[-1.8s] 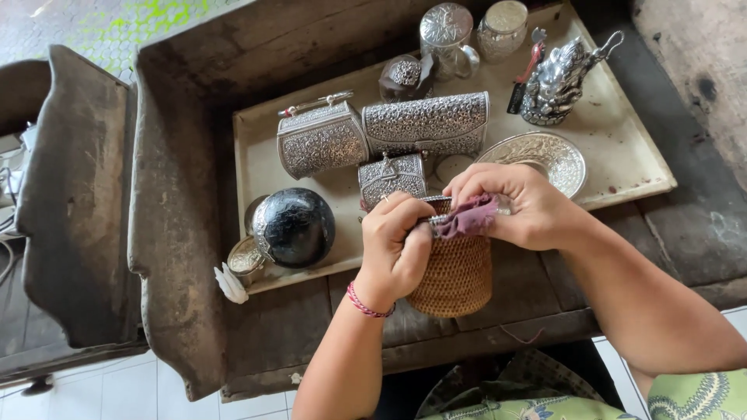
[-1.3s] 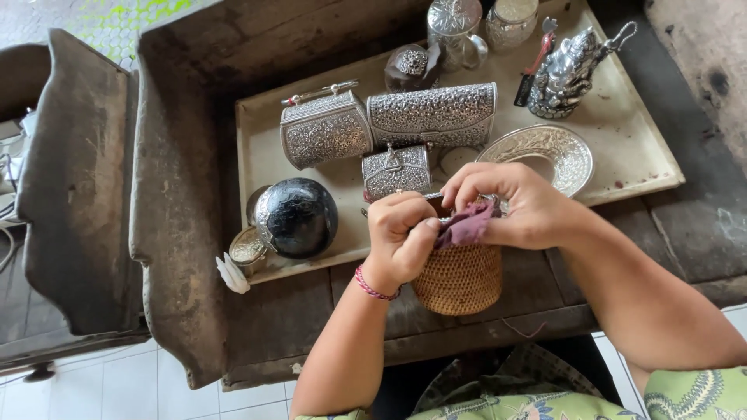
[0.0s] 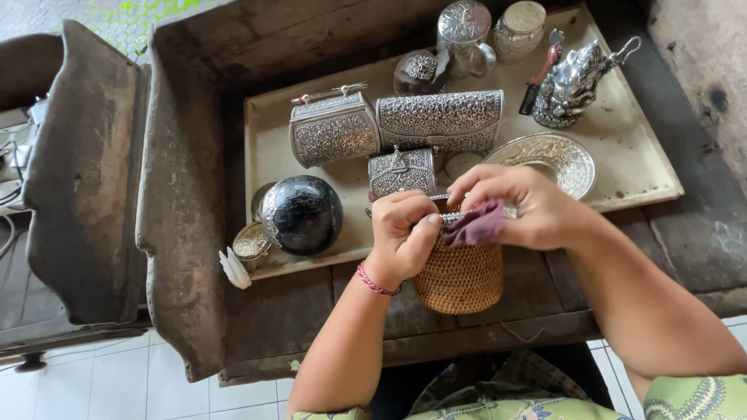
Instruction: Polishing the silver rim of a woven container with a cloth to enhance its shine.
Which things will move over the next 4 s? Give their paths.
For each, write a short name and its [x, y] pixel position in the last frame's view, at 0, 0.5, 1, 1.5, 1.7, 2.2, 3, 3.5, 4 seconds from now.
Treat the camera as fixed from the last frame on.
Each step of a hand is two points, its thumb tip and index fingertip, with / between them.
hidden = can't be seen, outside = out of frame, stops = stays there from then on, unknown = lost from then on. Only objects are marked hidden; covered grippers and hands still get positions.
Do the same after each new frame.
purple polishing cloth: [476, 225] [486, 221] [492, 219] [486, 217] [500, 218] [491, 214] [505, 209] stops
right hand: [465, 237]/[462, 226] [478, 232]/[476, 217] [483, 227]/[477, 217] [476, 223]/[473, 212] [484, 231]/[477, 216] [490, 222]/[475, 214] [496, 216]/[476, 208] [500, 224]/[483, 193] [497, 218]/[474, 206]

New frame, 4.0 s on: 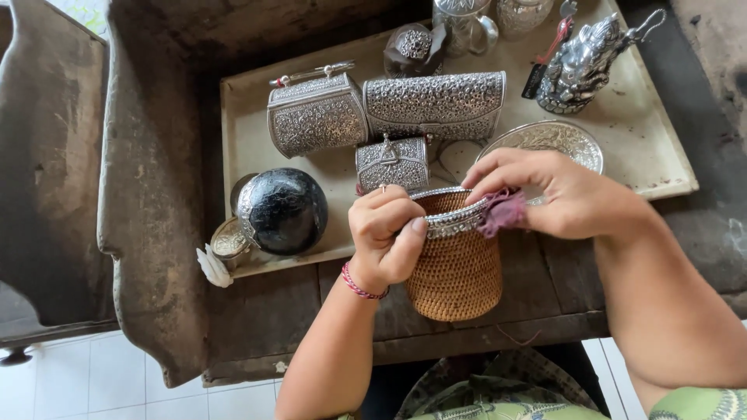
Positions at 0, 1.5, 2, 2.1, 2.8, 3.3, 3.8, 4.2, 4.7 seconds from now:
purple polishing cloth: [503, 212] [470, 222] [484, 227] [501, 221] [470, 228] [478, 224] [496, 223] [483, 223] [486, 221]
left hand: [421, 218]/[421, 227] [428, 206]/[403, 238] [426, 211]/[410, 239] [423, 208]/[404, 238] [437, 216]/[429, 235] [434, 217]/[424, 239] [417, 222]/[407, 237] [442, 227]/[447, 219] [428, 224]/[425, 239]
right hand: [493, 218]/[468, 205] [468, 229]/[460, 224] [481, 232]/[467, 221] [496, 227]/[474, 216] [467, 239]/[464, 221] [469, 232]/[459, 215] [486, 233]/[471, 218] [472, 228]/[477, 223] [477, 233]/[465, 220]

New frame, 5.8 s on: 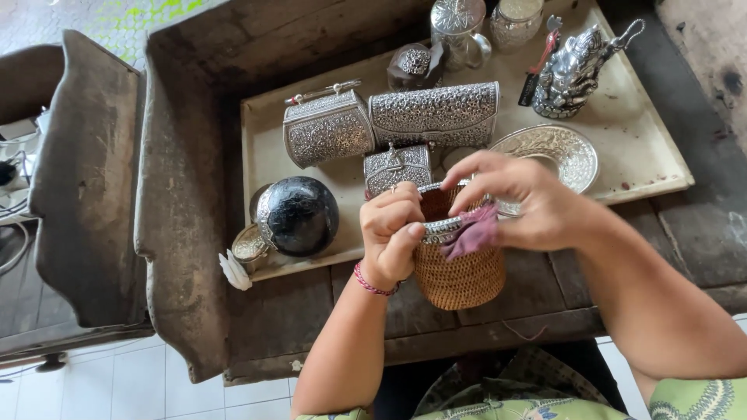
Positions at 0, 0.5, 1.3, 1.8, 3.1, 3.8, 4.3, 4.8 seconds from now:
purple polishing cloth: [473, 231] [477, 222] [482, 218] [492, 205] [477, 220] [479, 207] [470, 216] [472, 224]
left hand: [420, 220]/[417, 235] [431, 219]/[436, 224] [428, 223]/[425, 234] [424, 224]/[421, 234] [425, 217]/[423, 227] stops
right hand: [471, 247]/[455, 215] [467, 228]/[478, 217] [481, 223]/[461, 193] [487, 211]/[471, 185] [467, 229]/[470, 209] [465, 221]/[458, 195] [455, 236]/[449, 204] [464, 242]/[452, 211]

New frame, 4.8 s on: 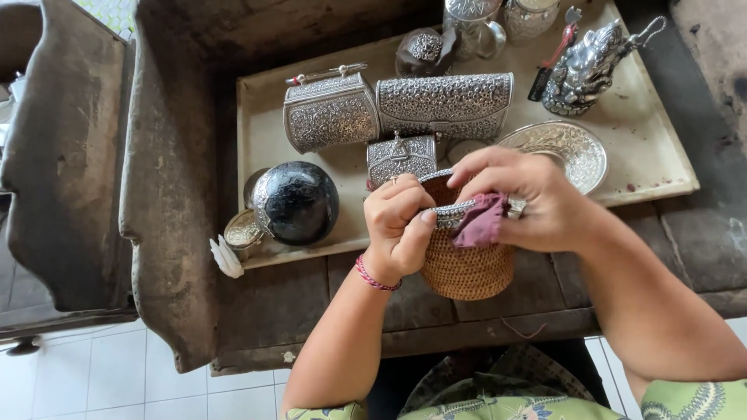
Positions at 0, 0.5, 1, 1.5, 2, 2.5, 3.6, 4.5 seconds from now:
purple polishing cloth: [481, 219] [483, 214] [500, 198] [506, 198] [506, 197] [511, 195] [512, 204] [486, 208]
left hand: [430, 209]/[429, 220] [429, 211]/[428, 219] [439, 210]/[450, 195] [429, 212]/[431, 216] [424, 210]/[427, 217] [413, 205]/[421, 213] [426, 206]/[423, 224] [432, 205]/[425, 229]
right hand: [473, 237]/[461, 205] [474, 226]/[467, 202] [495, 206]/[487, 195] [500, 210]/[487, 186] [495, 213]/[479, 181] [500, 204]/[485, 187] [503, 214]/[480, 195] [477, 214]/[470, 195]

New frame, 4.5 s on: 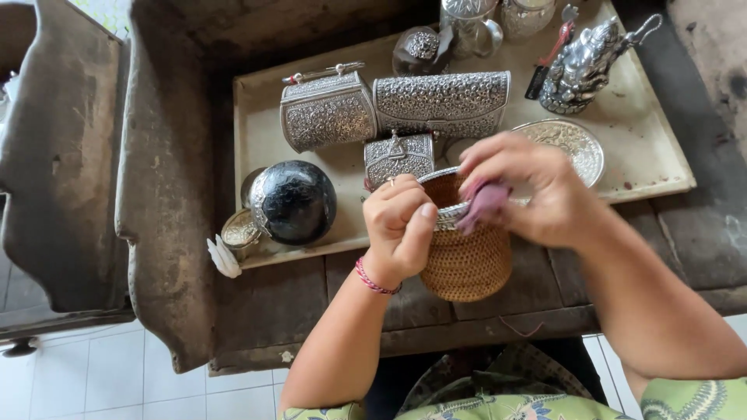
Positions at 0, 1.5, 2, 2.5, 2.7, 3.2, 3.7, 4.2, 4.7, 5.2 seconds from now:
woven container with silver rim: [462, 239] [456, 227] [444, 209] [444, 208] [444, 207] [442, 207] [444, 208] stops
purple polishing cloth: [484, 207] [521, 203] [471, 221] [479, 218] [476, 223] [486, 212] [495, 201] [494, 201] [496, 211] [494, 215]
left hand: [429, 203]/[423, 227] [420, 230]/[420, 232] [432, 200]/[420, 222] [431, 204]/[415, 227] [435, 207]/[417, 228] [437, 207]/[416, 230] [439, 208]/[416, 230] [440, 209]/[419, 231] stops
right hand: [475, 213]/[468, 194] [502, 208]/[486, 193] [452, 235]/[464, 212] [455, 224]/[460, 213] [454, 232]/[462, 208] [467, 222]/[473, 194] [493, 192]/[475, 190] [478, 212]/[476, 182] [465, 217]/[470, 195] [469, 230]/[473, 207]

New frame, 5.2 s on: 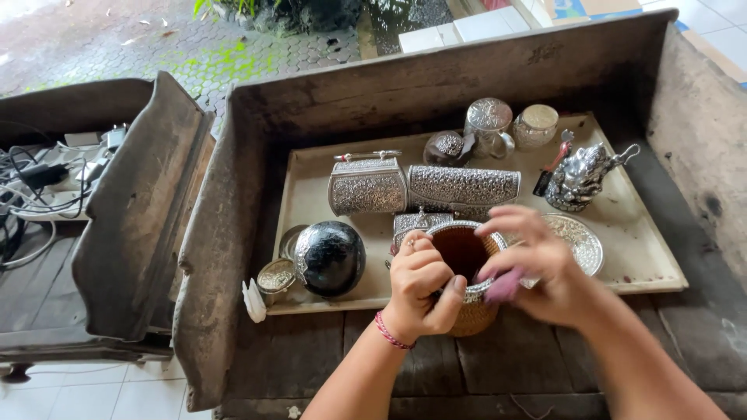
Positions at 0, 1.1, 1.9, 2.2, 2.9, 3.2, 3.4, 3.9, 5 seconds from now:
purple polishing cloth: [504, 286] [488, 302] [516, 280] [497, 298] [519, 286] [495, 302] [520, 282] [519, 285] [504, 302]
left hand: [462, 277]/[446, 292] [468, 283]/[450, 297] [473, 282]/[451, 299] [482, 300]/[451, 299] [482, 301]/[451, 302] [482, 307]/[452, 305] [479, 309]/[452, 301] [480, 312]/[451, 304] [486, 314]/[448, 306]
right hand: [483, 296]/[486, 277] [481, 297]/[475, 286] [502, 288]/[491, 270] [489, 300]/[483, 290] [505, 291]/[495, 274] [484, 310]/[482, 294] [507, 288]/[498, 269] [508, 290]/[497, 271] [487, 304]/[488, 290]

